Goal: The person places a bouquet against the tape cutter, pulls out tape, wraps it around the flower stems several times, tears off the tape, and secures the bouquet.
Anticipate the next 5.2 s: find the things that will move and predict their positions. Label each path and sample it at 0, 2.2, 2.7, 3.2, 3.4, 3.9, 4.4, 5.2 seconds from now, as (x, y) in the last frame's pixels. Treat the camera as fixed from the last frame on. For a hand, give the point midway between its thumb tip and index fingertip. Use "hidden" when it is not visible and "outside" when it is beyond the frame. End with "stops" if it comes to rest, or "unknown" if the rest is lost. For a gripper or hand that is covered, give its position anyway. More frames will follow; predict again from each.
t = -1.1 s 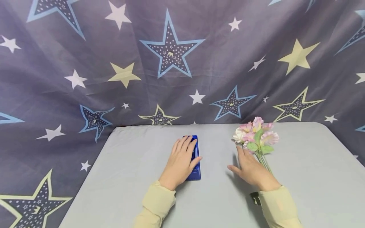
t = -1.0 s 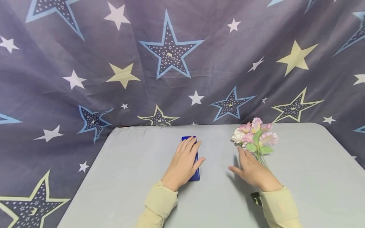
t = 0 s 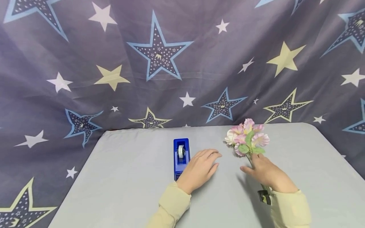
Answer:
left hand: (215, 158) (244, 160) stops

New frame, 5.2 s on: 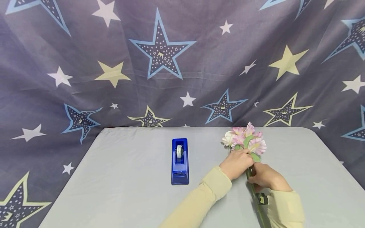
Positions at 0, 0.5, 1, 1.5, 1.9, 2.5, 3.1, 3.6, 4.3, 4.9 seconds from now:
pink and white flower bouquet: (245, 146) (244, 144) (243, 141) (241, 139) (238, 137) (231, 136) (224, 135) (215, 135) (205, 136) (195, 141)
left hand: (244, 164) (244, 163) (243, 160) (242, 160) (240, 158) (237, 157) (232, 155) (223, 155) (218, 156) (212, 160)
right hand: (245, 178) (244, 177) (244, 176) (243, 177) (241, 175) (238, 174) (234, 173) (231, 172) (223, 171) (219, 170)

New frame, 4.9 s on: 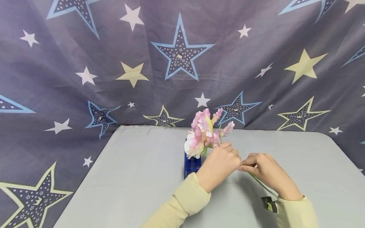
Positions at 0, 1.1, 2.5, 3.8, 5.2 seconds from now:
pink and white flower bouquet: (210, 141) (187, 155) (163, 163) (159, 167) (160, 171)
left hand: (227, 159) (211, 162) (190, 168) (183, 174) (184, 179)
right hand: (233, 169) (222, 168) (206, 174) (204, 173) (205, 180)

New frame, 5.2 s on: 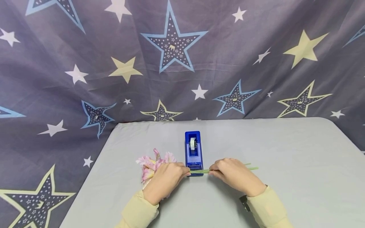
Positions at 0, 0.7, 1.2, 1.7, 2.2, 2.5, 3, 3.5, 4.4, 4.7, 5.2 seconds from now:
right hand: (205, 174) (198, 166) (190, 162) (190, 161) (189, 161) (189, 161) (189, 160) (188, 159) (188, 159) (187, 160) (188, 163)

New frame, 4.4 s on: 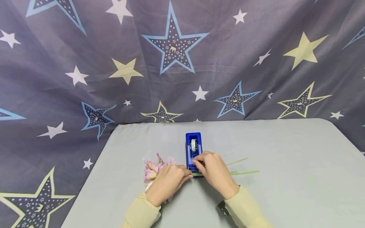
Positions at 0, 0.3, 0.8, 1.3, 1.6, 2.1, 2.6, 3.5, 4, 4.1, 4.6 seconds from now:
strip of clear tape: (194, 158) (194, 159) (194, 162) (194, 166) (195, 168) (195, 170) stops
right hand: (189, 160) (188, 162) (189, 165) (191, 170) (191, 173) (190, 177) (190, 181) (192, 183) stops

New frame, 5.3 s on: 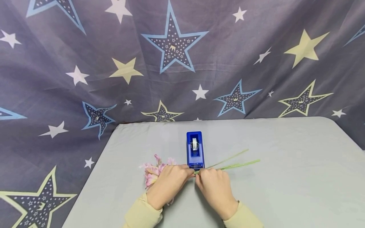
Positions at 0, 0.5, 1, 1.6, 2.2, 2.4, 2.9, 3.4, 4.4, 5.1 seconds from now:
right hand: (196, 178) (195, 172) (194, 169) (195, 173) (192, 174) stops

